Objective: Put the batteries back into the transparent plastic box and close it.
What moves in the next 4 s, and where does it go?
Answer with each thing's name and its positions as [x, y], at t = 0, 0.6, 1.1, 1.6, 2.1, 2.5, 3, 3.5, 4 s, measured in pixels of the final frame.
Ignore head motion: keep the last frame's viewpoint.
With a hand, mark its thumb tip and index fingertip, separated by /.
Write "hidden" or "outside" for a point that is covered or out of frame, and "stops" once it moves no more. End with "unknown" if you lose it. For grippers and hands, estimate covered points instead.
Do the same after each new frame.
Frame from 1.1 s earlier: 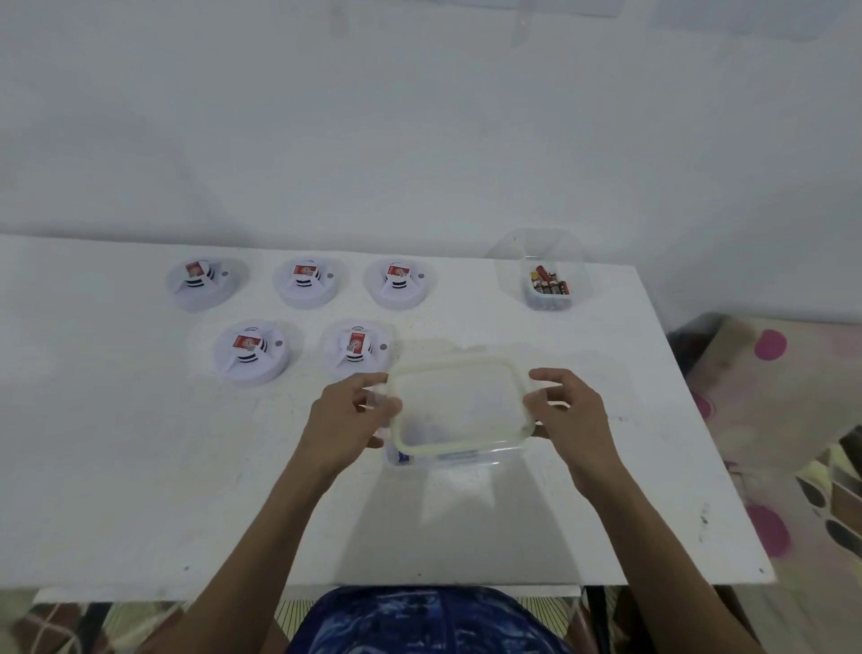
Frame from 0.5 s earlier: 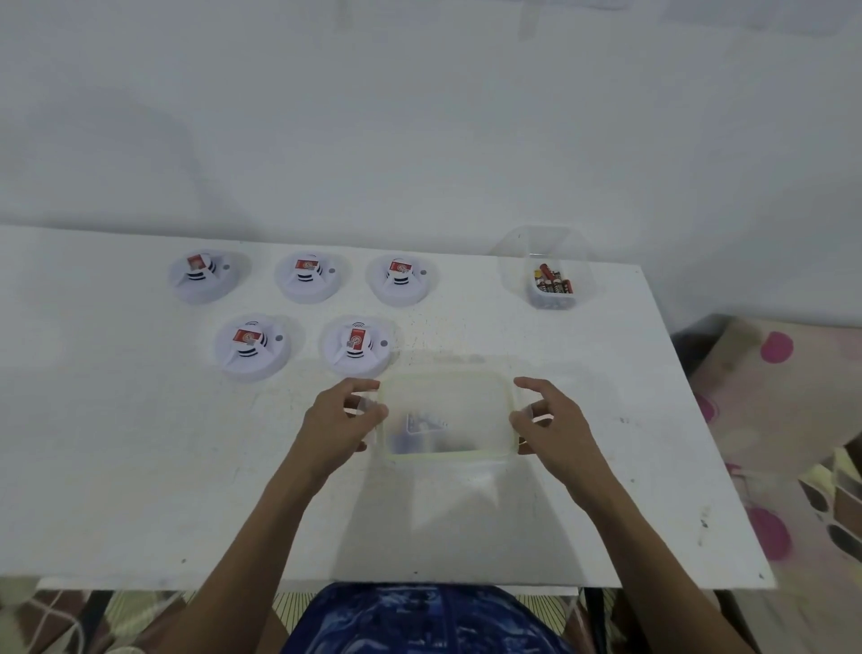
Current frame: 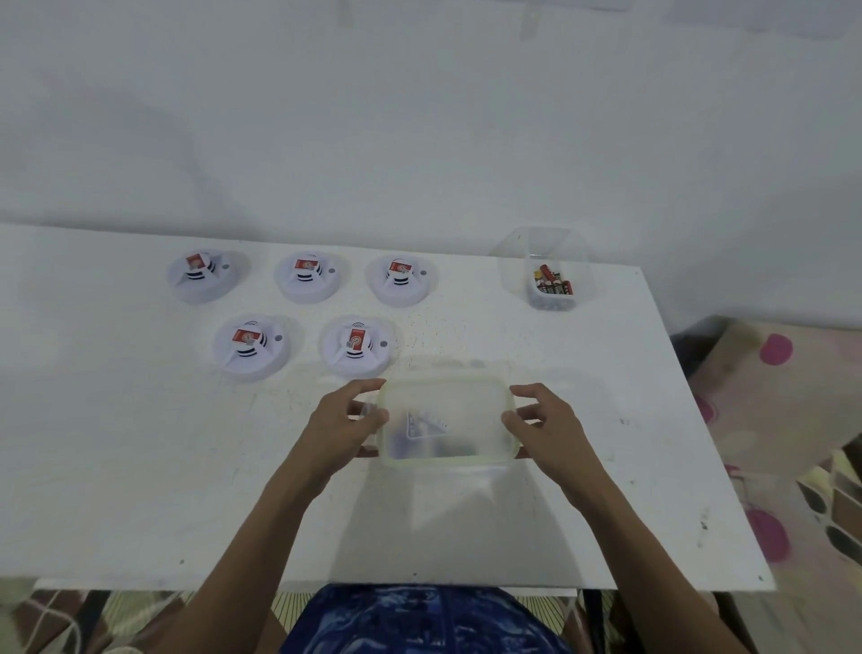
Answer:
translucent lid with yellowish rim: [446, 418] [445, 415] [445, 414] [456, 407] [442, 421] [443, 422] [443, 422] [469, 367] [489, 281]
transparent rectangular plastic box: [446, 426] [445, 423] [444, 421] [455, 414] [442, 426] [443, 428] [443, 427] [469, 371] [490, 287]
left hand: [387, 406]/[390, 380] [383, 395]/[377, 388] [400, 412]/[384, 394] [405, 394]/[399, 357] [401, 388]/[397, 382] [411, 400]/[405, 390] [418, 416]/[411, 389] [456, 423]/[447, 354] [473, 328]/[468, 276]
right hand: [506, 412]/[511, 389] [505, 413]/[512, 392] [499, 411]/[509, 378] [499, 398]/[508, 374] [480, 415]/[493, 413] [481, 411]/[483, 412] [479, 409]/[490, 390] [475, 430]/[489, 354] [503, 329]/[509, 284]

